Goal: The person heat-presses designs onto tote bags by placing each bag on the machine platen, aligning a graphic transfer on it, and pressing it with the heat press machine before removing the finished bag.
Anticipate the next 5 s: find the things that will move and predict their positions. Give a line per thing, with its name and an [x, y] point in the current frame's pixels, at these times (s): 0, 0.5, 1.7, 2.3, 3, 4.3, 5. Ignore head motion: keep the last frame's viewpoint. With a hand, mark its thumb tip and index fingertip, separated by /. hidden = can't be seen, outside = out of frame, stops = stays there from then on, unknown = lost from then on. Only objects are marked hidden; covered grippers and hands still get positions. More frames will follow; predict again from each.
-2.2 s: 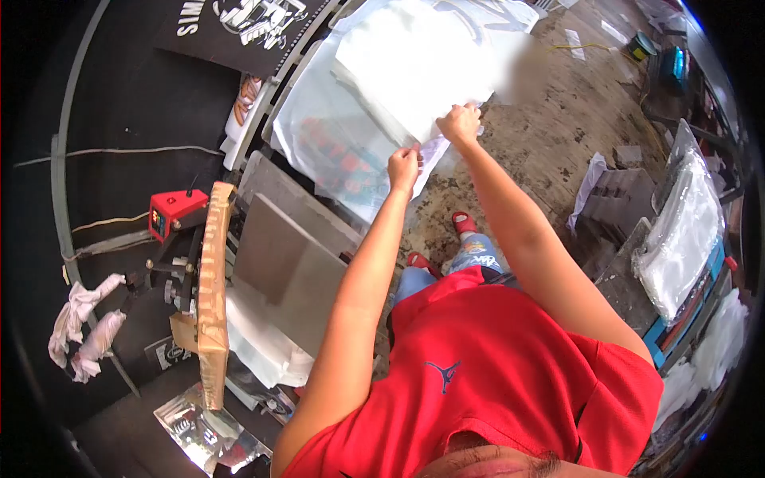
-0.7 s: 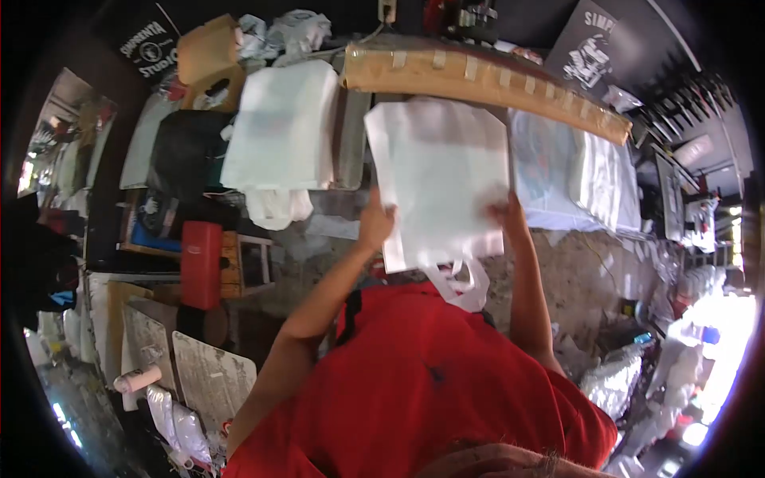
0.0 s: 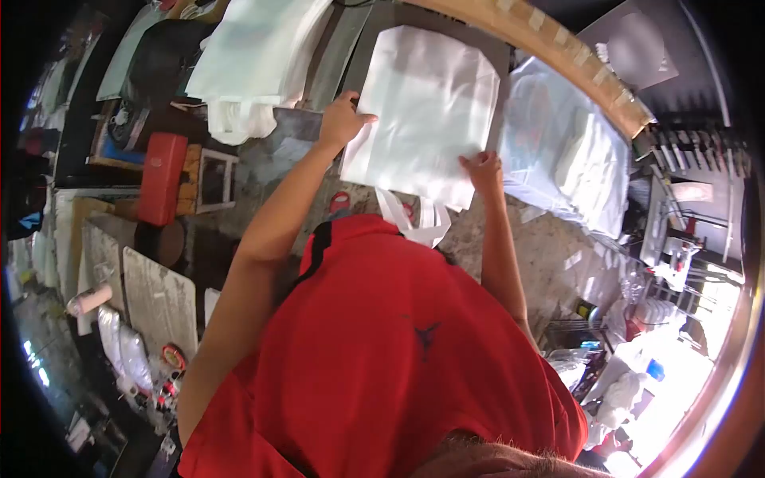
left hand: [373, 113]/[356, 95] [375, 193]/[342, 155] [350, 176]/[349, 142] [357, 175]/[352, 145] [357, 155]/[352, 150] [355, 151]/[350, 135] [354, 136]/[348, 134]
right hand: [459, 155]/[482, 152] [466, 204]/[470, 195] [449, 209]/[480, 188] [454, 210]/[476, 196] [468, 191]/[473, 186] [472, 182]/[476, 188] [470, 169]/[479, 170]

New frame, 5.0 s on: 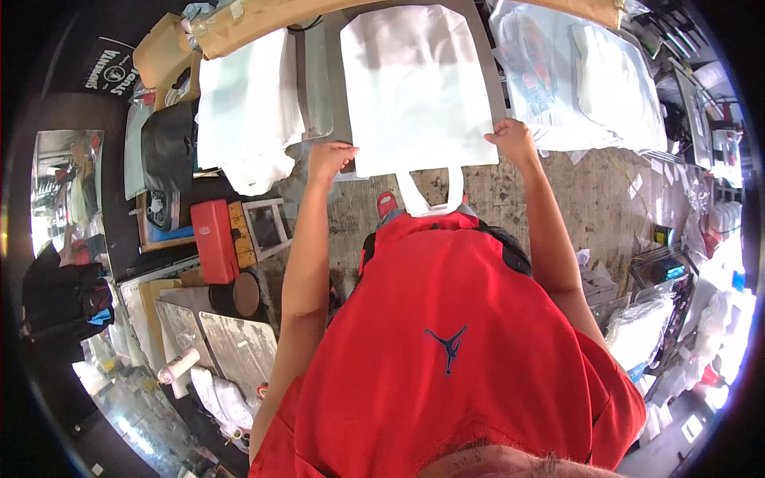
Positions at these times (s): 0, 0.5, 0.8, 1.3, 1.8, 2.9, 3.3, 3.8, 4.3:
white tote bag: [417, 90] [419, 91] [418, 91] [419, 92] [418, 91] [419, 92] [420, 92] [433, 93] [420, 93]
red and blue logo transfer sheet: [532, 69] [532, 69] [532, 69] [532, 69] [532, 69] [532, 69] [532, 69] [532, 69] [538, 86]
left hand: [358, 147]/[354, 147] [359, 148]/[355, 149] [355, 137]/[352, 137] [356, 127]/[349, 122] [354, 121]/[350, 127] [357, 124]/[352, 130] [364, 126]/[354, 126] [430, 136]/[417, 76] [429, 139]/[419, 74]
right hand: [485, 133]/[494, 130] [486, 132]/[496, 130] [489, 125]/[499, 128] [486, 124]/[498, 124] [488, 125]/[497, 127] [488, 125]/[494, 127] [488, 126]/[495, 128] [519, 100]/[524, 108] [542, 99]/[551, 103]

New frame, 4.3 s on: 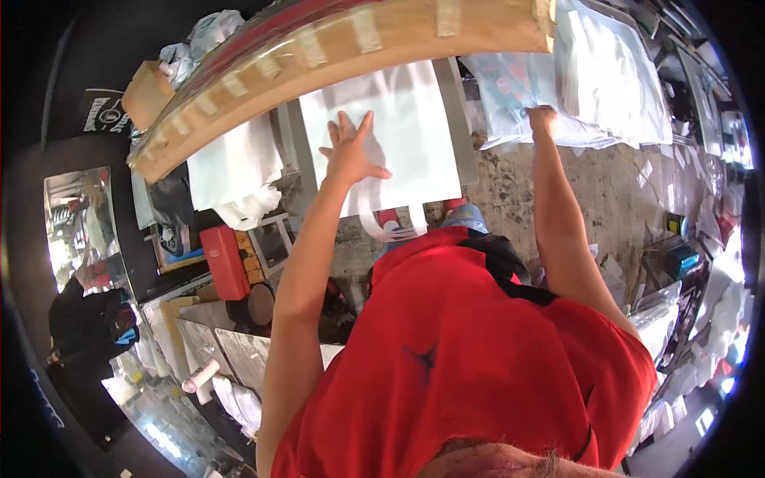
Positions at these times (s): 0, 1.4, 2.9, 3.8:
red and blue logo transfer sheet: [516, 90] [363, 126] stops
left hand: [386, 177]/[370, 110] [373, 165]/[346, 136] [385, 166]/[363, 134] [385, 164]/[361, 133]
right hand: [522, 105]/[534, 106] [423, 114]/[423, 106] [398, 160]/[417, 127] unknown

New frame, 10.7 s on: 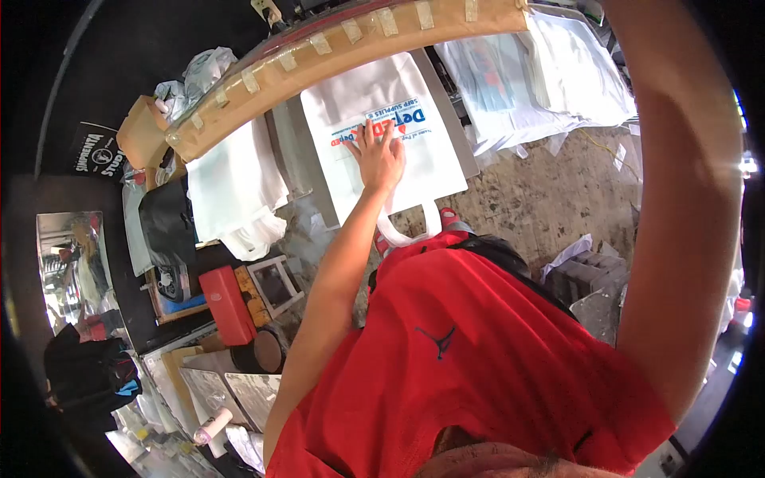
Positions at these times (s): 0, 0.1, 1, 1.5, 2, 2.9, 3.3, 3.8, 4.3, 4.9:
red heat press upper platen with handle: hidden hidden [368, 110] [429, 78] [327, 16] [338, 94] [358, 96] [378, 96] [396, 104] [405, 107]

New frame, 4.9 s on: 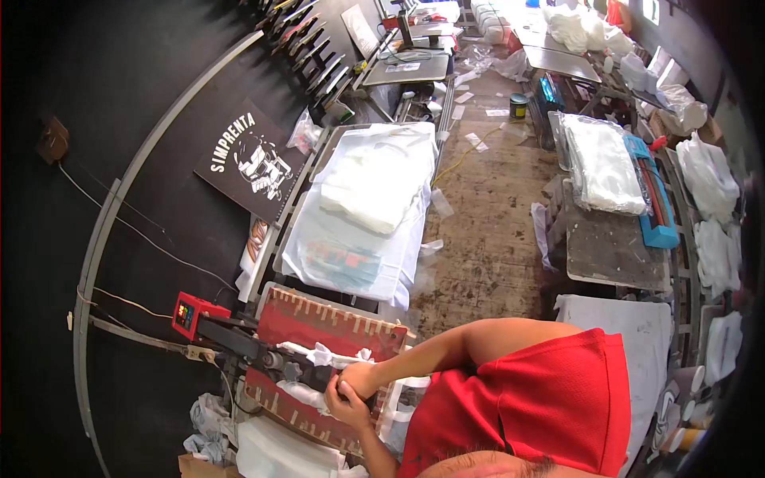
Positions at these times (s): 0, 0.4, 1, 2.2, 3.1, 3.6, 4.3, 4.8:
red heat press upper platen with handle: [317, 364] [318, 364] [316, 366] [305, 378] stops

